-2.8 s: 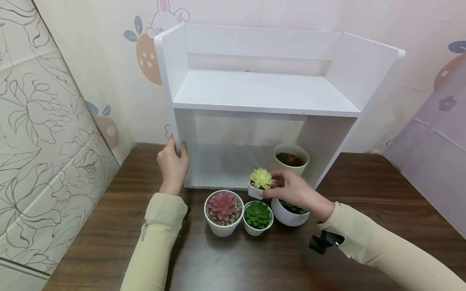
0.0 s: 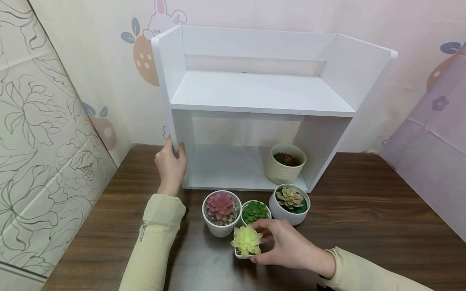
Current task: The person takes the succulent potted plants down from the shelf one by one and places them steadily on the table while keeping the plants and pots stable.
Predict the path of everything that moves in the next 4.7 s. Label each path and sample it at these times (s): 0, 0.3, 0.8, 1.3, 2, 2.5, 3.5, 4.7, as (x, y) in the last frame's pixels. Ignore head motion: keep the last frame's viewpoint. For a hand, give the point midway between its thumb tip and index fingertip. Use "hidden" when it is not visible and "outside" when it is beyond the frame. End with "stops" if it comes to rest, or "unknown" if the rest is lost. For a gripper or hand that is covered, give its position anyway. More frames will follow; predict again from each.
right hand: (256, 248) (255, 250) (254, 253) (252, 254) (254, 255) (259, 253) (278, 210) (296, 176)

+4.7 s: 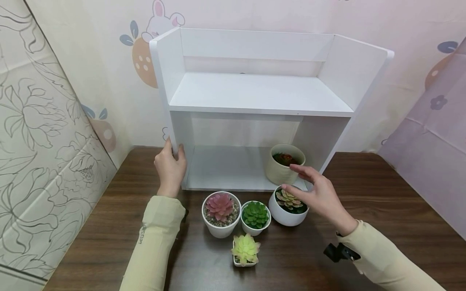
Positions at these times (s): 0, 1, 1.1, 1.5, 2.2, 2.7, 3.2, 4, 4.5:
right hand: (295, 176) (302, 171) (303, 170) (304, 167) (303, 165) (301, 164) (299, 161) unknown

